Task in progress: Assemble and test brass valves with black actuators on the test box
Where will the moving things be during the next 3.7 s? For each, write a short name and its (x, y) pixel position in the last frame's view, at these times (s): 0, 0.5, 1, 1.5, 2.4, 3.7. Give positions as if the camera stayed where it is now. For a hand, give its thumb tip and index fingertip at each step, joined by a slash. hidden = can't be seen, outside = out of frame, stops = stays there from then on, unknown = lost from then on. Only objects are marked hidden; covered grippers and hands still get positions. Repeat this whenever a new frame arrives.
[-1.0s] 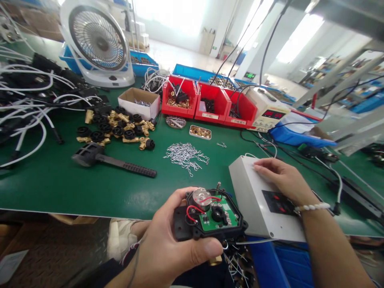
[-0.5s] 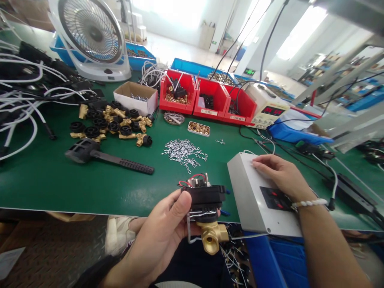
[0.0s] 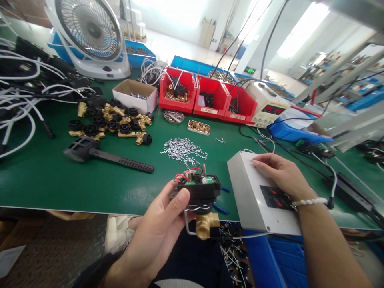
black actuator with brass valve attached: (200, 202) (198, 205) (177, 210) (170, 222) (203, 205) (196, 203)
left hand: (187, 184)/(197, 176) (178, 181)/(203, 185) (183, 184)/(205, 194) (174, 199)/(203, 212) (184, 191)/(192, 174) (186, 184)/(197, 182)
right hand: (252, 162)/(253, 162) (251, 162)/(253, 162) (250, 162)/(252, 162) (250, 159)/(253, 161) (253, 157)/(254, 161) (240, 259)/(231, 251)

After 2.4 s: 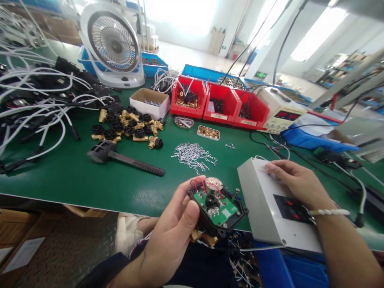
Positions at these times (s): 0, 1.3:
left hand: (196, 196)/(204, 179) (199, 189)/(208, 188)
right hand: (265, 165)/(266, 169) (253, 272)/(242, 263)

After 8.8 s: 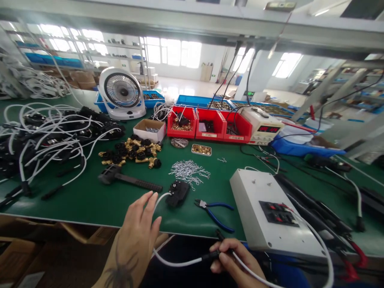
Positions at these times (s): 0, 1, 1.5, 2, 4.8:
black actuator with white cable: (178, 193) (178, 193) (178, 193) (178, 193) (198, 225)
white test cable with black connector: (252, 270) (284, 262) (277, 265) (253, 249) hidden
left hand: (160, 218)/(162, 201) (210, 256)/(215, 248) (208, 252)/(212, 247) (174, 196)/(166, 188) (180, 236)/(182, 209)
right hand: (220, 250)/(221, 250) (256, 252)/(247, 251) (248, 256)/(238, 251) (284, 217)/(272, 214) (207, 227)/(203, 206)

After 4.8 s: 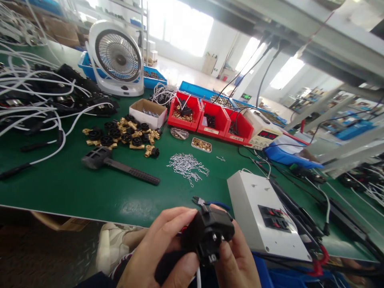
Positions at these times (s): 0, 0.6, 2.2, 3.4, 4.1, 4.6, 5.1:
black actuator with white cable: (208, 232) (202, 237) (181, 203) (181, 205) (195, 216) (204, 206) (213, 219)
brass valve with black collar: hidden hidden (141, 160) (193, 247) (201, 253) (209, 235) (223, 261)
left hand: (194, 248)/(199, 217) (194, 253)/(198, 212) (143, 165)/(142, 150) (173, 182)/(183, 181) (189, 214)/(199, 196) (211, 251)/(197, 189) (212, 264)/(204, 205)
right hand: (223, 238)/(213, 210) (215, 237)/(203, 211) (203, 235)/(200, 211) (204, 269)/(188, 224) unknown

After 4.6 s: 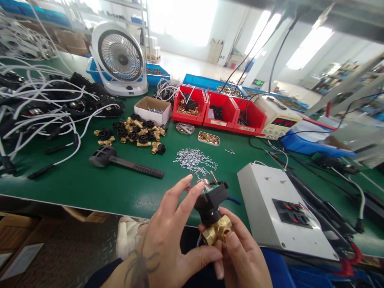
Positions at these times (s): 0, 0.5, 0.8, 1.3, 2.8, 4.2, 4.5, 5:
black actuator with white cable: (211, 200) (221, 213) (221, 216) (194, 201) (192, 199) (190, 198) (195, 203) (198, 205)
brass valve with black collar: (217, 229) (232, 255) (233, 259) (198, 225) (197, 219) (197, 221) (205, 231) (207, 234)
small metal retaining clip: hidden hidden hidden hidden hidden (203, 174) (199, 204) (198, 212)
left hand: (220, 244)/(202, 183) (222, 258)/(210, 198) (223, 259)/(210, 201) (196, 226)/(192, 193) (194, 222)/(188, 190) (195, 225)/(188, 188) (201, 237)/(196, 189) (202, 239)/(200, 191)
right hand: (228, 227)/(214, 209) (266, 209)/(231, 191) (249, 199)/(222, 197) (267, 175)/(267, 175) (205, 164)/(202, 166) (208, 170)/(207, 172) (210, 197)/(203, 204) (212, 202)/(203, 213)

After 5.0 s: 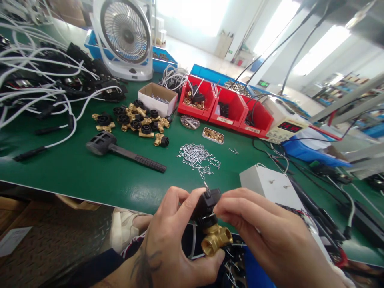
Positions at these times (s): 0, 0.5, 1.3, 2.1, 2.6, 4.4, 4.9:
black actuator with white cable: (206, 206) (200, 199) stops
brass valve with black collar: (215, 238) (205, 226) (201, 218) (200, 218) (200, 220) stops
blue-handled cutting pliers: (226, 203) (226, 203) (291, 200) (227, 210) (251, 205) (226, 211) (279, 209)
small metal retaining clip: (211, 216) (203, 207) (200, 202) stops
left hand: (207, 242)/(210, 192) (199, 231)/(201, 189) (198, 223)/(200, 186) (198, 224)/(201, 187) (198, 225)/(203, 188) stops
right hand: (226, 207)/(217, 218) (217, 205)/(217, 178) (258, 199)/(253, 180) (239, 205)/(236, 201) (243, 200)/(239, 195) (240, 209)/(237, 201) (250, 201)/(248, 197)

